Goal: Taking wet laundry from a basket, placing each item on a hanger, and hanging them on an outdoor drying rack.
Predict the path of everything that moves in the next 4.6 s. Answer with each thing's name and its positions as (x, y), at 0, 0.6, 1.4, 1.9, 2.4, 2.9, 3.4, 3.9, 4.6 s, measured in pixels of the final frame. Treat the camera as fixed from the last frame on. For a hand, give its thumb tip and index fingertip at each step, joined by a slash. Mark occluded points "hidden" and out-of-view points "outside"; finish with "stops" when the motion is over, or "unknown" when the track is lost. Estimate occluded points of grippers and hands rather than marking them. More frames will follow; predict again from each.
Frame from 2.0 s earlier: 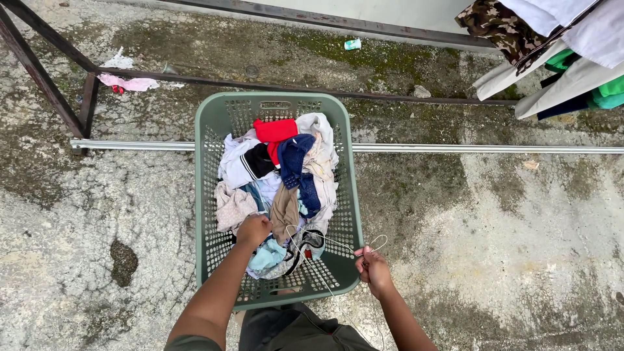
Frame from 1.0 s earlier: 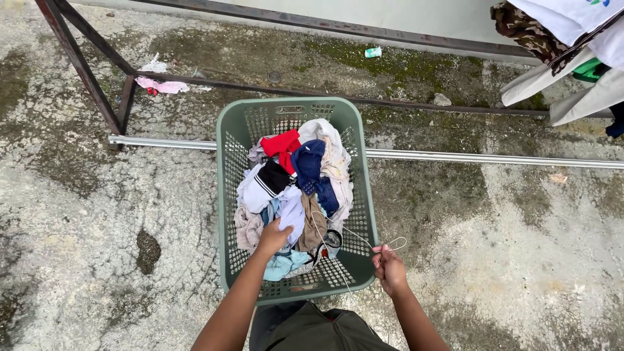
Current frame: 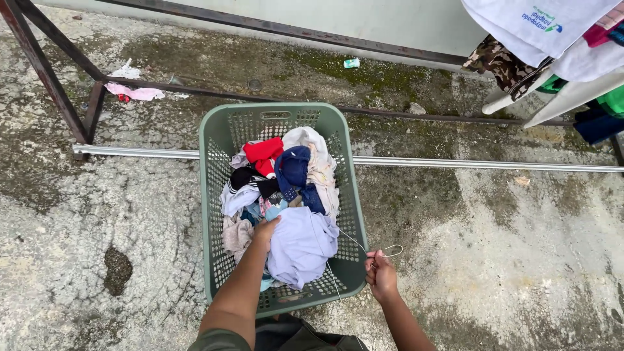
white wire hanger: (345, 250) (365, 229) (349, 238) (355, 260) (340, 268) (356, 231) (364, 201) (362, 195) (356, 191)
light blue printed T-shirt: (276, 210) (320, 247) (288, 265) (293, 263) (330, 288) (350, 237) (353, 243) (355, 246) (346, 236)
left hand: (280, 214)/(266, 216) (315, 220)/(309, 231) (275, 242)/(270, 242) (259, 230)/(260, 221) (311, 241)/(319, 236) (331, 245)/(323, 232) (328, 251)/(319, 256) (329, 253)/(318, 268) (313, 247)/(301, 264)
right hand: (380, 251)/(368, 254) (397, 235)/(384, 239) (377, 239)/(367, 237) (352, 257)/(344, 254) (331, 264)/(323, 254) (365, 218)/(352, 222) (386, 192)/(377, 194) (392, 175)/(383, 177) (391, 169)/(383, 169)

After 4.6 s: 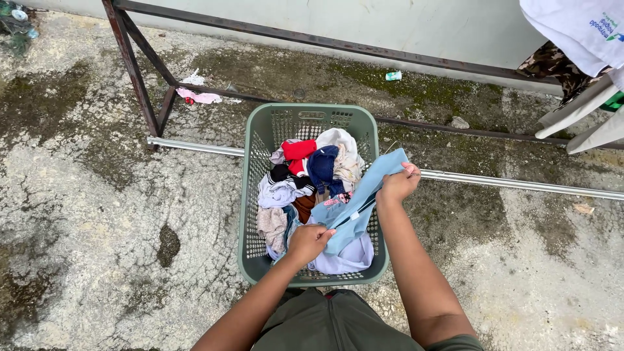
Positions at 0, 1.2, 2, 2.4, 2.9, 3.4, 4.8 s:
light blue printed T-shirt: (355, 208) (328, 230) (328, 230) (330, 230) (324, 226) (325, 223) (310, 211)
cream garment: (346, 168) (346, 168) (353, 167) (346, 173) (314, 193) (324, 192) (330, 180)
left hand: (332, 231)/(319, 245) (290, 219)/(291, 223) (299, 212)/(299, 219) (299, 208)/(301, 216) (283, 207)/(286, 212) (291, 206)/(293, 210) (291, 170)/(294, 175)
right hand: (413, 166)/(405, 166) (342, 196)/(333, 187) (356, 145)/(352, 143) (347, 139)/(347, 133) (332, 193)/(326, 171) (356, 189)/(340, 185) (368, 194)/(364, 190)

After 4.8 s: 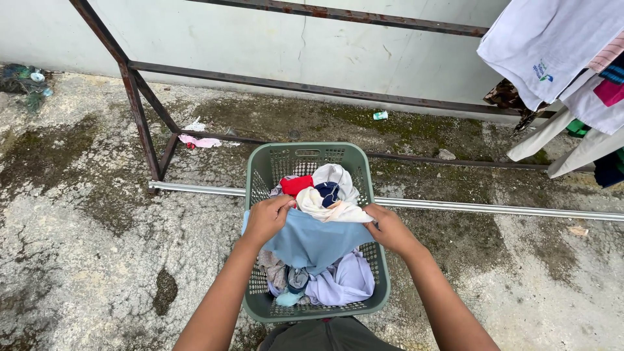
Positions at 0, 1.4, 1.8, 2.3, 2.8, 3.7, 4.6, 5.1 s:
white wire hanger: hidden (358, 224) (336, 217) (337, 209) (340, 220) (315, 206) (338, 198) (360, 150)
light blue printed T-shirt: (312, 239) (339, 248) (322, 243) (309, 239) (310, 257) (301, 253) (305, 242) (316, 196)
cream garment: (330, 208) (361, 223) (348, 217) (348, 201) (347, 217) (309, 202) (345, 192) (362, 145)
left hand: (292, 201)/(295, 205) (307, 206)/(308, 205) (292, 201)/(288, 187) (275, 232)/(269, 242) (250, 202)/(256, 202) (261, 207)/(262, 208) (241, 207)/(251, 197) (263, 217)/(257, 217)
right hand: (366, 220)/(362, 217) (428, 246)/(429, 230) (378, 243)/(378, 241) (383, 240)/(379, 243) (386, 250)/(384, 249) (392, 256)/(393, 255) (378, 213)/(374, 214) (394, 172)/(390, 172)

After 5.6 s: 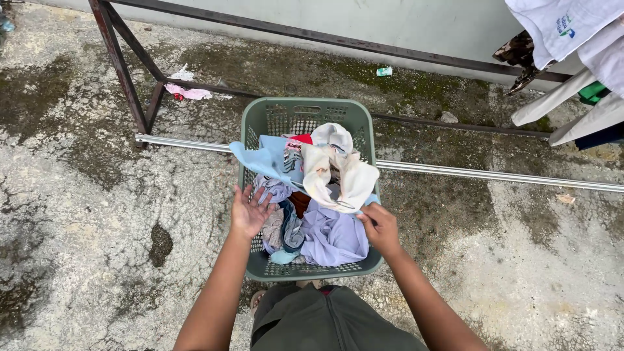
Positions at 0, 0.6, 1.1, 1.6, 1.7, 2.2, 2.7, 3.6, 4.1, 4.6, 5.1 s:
white wire hanger: hidden hidden hidden hidden hidden hidden hidden (348, 161) (333, 172) (325, 193) (363, 164)
light blue printed T-shirt: (280, 162) (305, 183) (305, 178) (300, 186) (299, 185) (300, 193) (295, 197) (312, 194) (320, 211) (324, 219) (330, 203)
cream garment: (337, 177) (318, 212) (336, 179) (322, 202) (323, 201) (320, 201) (320, 212) (353, 156) (350, 183) (341, 197) (366, 162)
left hand: (237, 185)/(250, 186) (270, 216)/(271, 214) (256, 195)/(247, 195) (259, 208)/(263, 193) (259, 211)/(266, 209) (266, 220)/(269, 220) (232, 230)/(245, 228) (230, 141)/(241, 144) (344, 148)/(337, 172) (334, 175)/(311, 188) (281, 145)/(253, 111)
right hand: (359, 213)/(358, 213) (331, 248)/(329, 243) (365, 203)/(363, 202) (344, 225)/(342, 223) (346, 224)/(344, 223) (355, 227)/(353, 228) (354, 243)/(353, 247) (404, 188)/(398, 190) (385, 203)/(380, 205) (378, 219)/(375, 220) (418, 201)/(411, 203)

